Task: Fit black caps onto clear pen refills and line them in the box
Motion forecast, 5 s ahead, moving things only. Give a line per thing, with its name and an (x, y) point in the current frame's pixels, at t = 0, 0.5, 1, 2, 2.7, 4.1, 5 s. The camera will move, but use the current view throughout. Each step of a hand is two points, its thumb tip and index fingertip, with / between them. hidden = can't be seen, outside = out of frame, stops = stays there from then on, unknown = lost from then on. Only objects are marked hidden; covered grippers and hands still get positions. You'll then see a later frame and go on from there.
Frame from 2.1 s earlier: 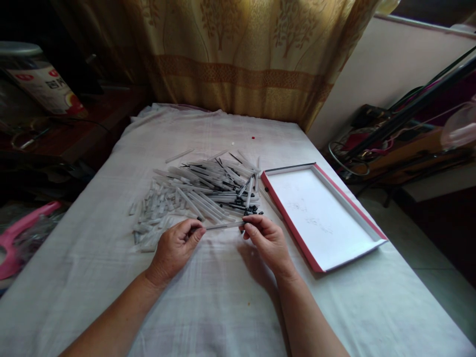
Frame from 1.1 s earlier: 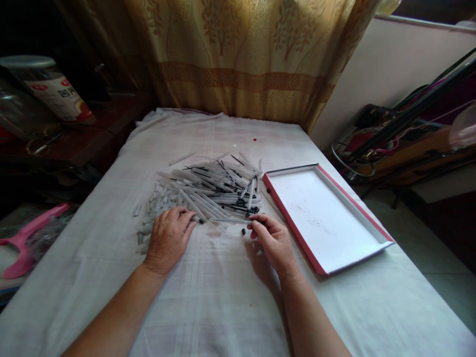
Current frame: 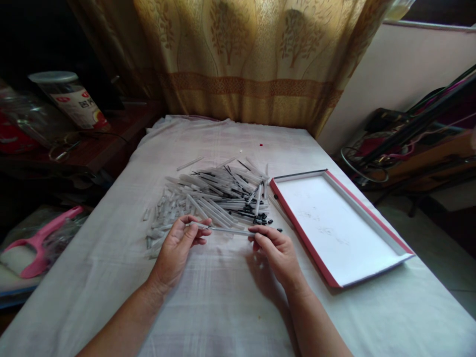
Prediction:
clear pen with black tip: (231, 232) (229, 237) (227, 239) (296, 190) hidden hidden hidden
clear pen barrel: hidden hidden hidden hidden hidden (275, 201) (215, 230)
translucent pen cap: (199, 225) (208, 232) (211, 234) hidden hidden hidden hidden
left hand: (199, 223)/(196, 223) (211, 230)/(212, 227) (216, 232)/(217, 234) (211, 228)/(209, 220) (212, 231)/(211, 222) (213, 233)/(214, 224) (210, 237)/(215, 231)
right hand: (254, 235)/(248, 231) (244, 244)/(237, 238) (240, 245)/(232, 245) (300, 198)/(297, 196) (291, 204)/(287, 205) (301, 214)/(295, 209) (257, 219)/(254, 216)

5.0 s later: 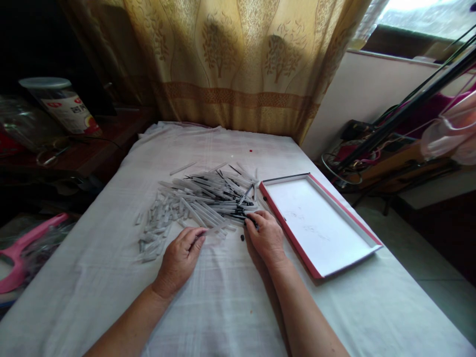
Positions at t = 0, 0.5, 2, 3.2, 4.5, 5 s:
clear pen barrel: (208, 231) (207, 231) (221, 235) stops
right hand: (248, 219)/(245, 217) (280, 212)/(277, 214) (245, 229)/(242, 228) (245, 230)/(241, 227) (241, 233)/(238, 240) (240, 236)/(236, 233)

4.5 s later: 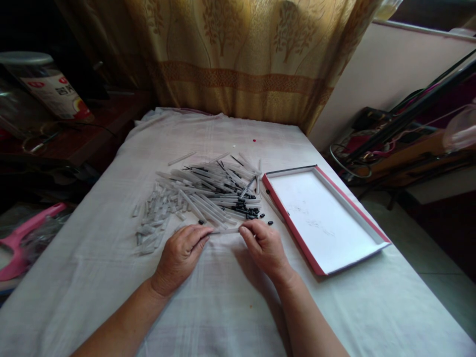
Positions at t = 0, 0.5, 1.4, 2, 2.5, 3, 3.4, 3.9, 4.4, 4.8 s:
translucent pen cap: hidden hidden hidden hidden hidden hidden hidden hidden (179, 227) (191, 224)
left hand: (207, 237)/(215, 230) (207, 238)/(212, 230) (203, 232)/(203, 239) (205, 234)/(203, 235) (207, 235)/(206, 230) (208, 236)/(208, 231) (209, 236)/(208, 239) (193, 228)/(192, 225) (189, 226)/(189, 220) (196, 221)/(193, 220)
right hand: (242, 228)/(238, 234) (241, 231)/(237, 228) (248, 223)/(245, 232) (247, 222)/(244, 232) (247, 222)/(244, 230) (245, 221)/(243, 232) (245, 222)/(242, 232) (234, 236)/(230, 238) (239, 230)/(233, 229) (239, 231)/(235, 235)

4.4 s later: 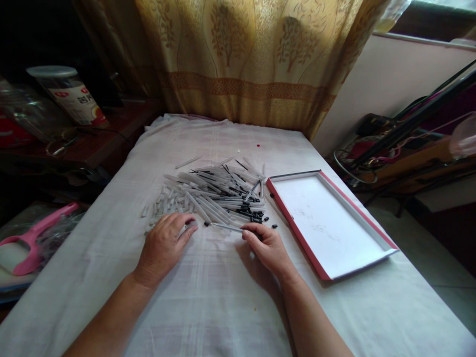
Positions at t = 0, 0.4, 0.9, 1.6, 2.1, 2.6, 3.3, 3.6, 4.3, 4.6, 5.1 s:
clear pen barrel: (231, 228) (231, 230) (223, 233) (221, 235) (232, 218) (287, 194) hidden hidden hidden hidden hidden
clear pen barrel: hidden hidden hidden hidden hidden hidden hidden hidden (231, 226) (226, 226) (212, 222)
translucent pen cap: (186, 227) (198, 225) (203, 229) (205, 231) hidden hidden hidden hidden hidden hidden hidden
left hand: (196, 227)/(195, 221) (203, 221)/(199, 221) (210, 229)/(206, 227) (209, 230)/(208, 231) (208, 224)/(204, 216) (210, 228)/(208, 222) (209, 229)/(208, 223) (209, 230)/(208, 225) (209, 237)/(213, 223) (208, 236)/(213, 229) (203, 230)/(206, 224)
right hand: (244, 232)/(238, 231) (244, 233)/(240, 237) (238, 238)/(232, 236) (233, 241)/(225, 239) (248, 226)/(241, 223) (292, 198)/(290, 198) (286, 197)/(282, 194) (236, 217)/(234, 216) (248, 231)/(243, 233) (250, 217)/(244, 221) (249, 197)/(245, 199)

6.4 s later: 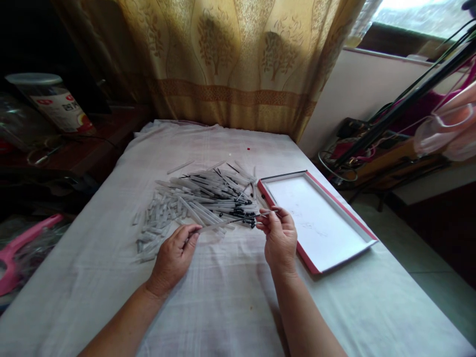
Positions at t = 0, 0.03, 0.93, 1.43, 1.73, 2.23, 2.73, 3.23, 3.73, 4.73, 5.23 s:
clear pen barrel: (207, 228) (207, 228) (215, 231) (215, 232) (215, 232) (219, 232) (218, 234) (220, 237) (220, 234) stops
small black pen tip cap: (266, 226) (266, 226) (266, 226) (266, 226) (264, 226) (237, 227) (236, 229) (237, 235) (237, 231) stops
left hand: (197, 235)/(201, 229) (197, 234)/(201, 229) (205, 243)/(208, 236) (203, 241)/(206, 235) (203, 241)/(205, 235) (205, 242)/(207, 236) (205, 243)/(209, 235) (206, 245)/(214, 236) (206, 243)/(214, 235) (206, 243)/(215, 235) (204, 238)/(202, 237)
right hand: (271, 210)/(273, 209) (271, 209)/(273, 209) (230, 234)/(226, 215) (270, 225)/(263, 219) (265, 226)/(261, 226) (238, 226)/(235, 222) (239, 232)/(233, 226) (239, 230)/(238, 244) (239, 232)/(235, 227) (238, 234)/(235, 235) (239, 231)/(237, 231)

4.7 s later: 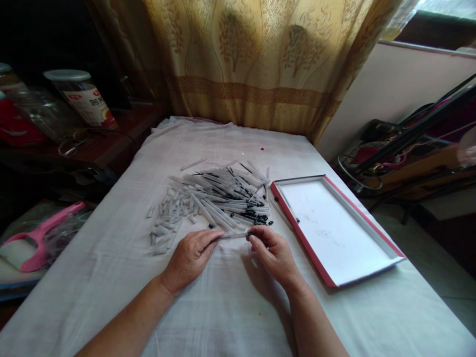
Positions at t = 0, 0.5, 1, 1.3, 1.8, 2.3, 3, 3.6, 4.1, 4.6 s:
clear pen barrel: (230, 236) (227, 234) (229, 234) (230, 234) (229, 238) (239, 228) (236, 230) (228, 241) (226, 243) (226, 237)
translucent pen cap: hidden hidden hidden hidden (149, 214) (151, 214) (198, 229) (205, 242) (205, 244) (208, 235)
left hand: (217, 242)/(225, 235) (215, 237)/(212, 235) (215, 239)/(214, 238) (215, 239)/(215, 243) (215, 240)/(214, 235) (151, 212)/(145, 213) (202, 231)/(204, 225) (214, 242)/(217, 239) (215, 243)/(218, 243) (212, 237)/(215, 233)
right hand: (250, 236)/(246, 236) (251, 234)/(249, 232) (253, 232)/(252, 229) (253, 232)/(251, 229) (242, 241)/(240, 238) (252, 232)/(248, 229) (252, 234)/(249, 232) (241, 246)/(235, 245) (240, 246)/(233, 248) (239, 243)/(230, 242)

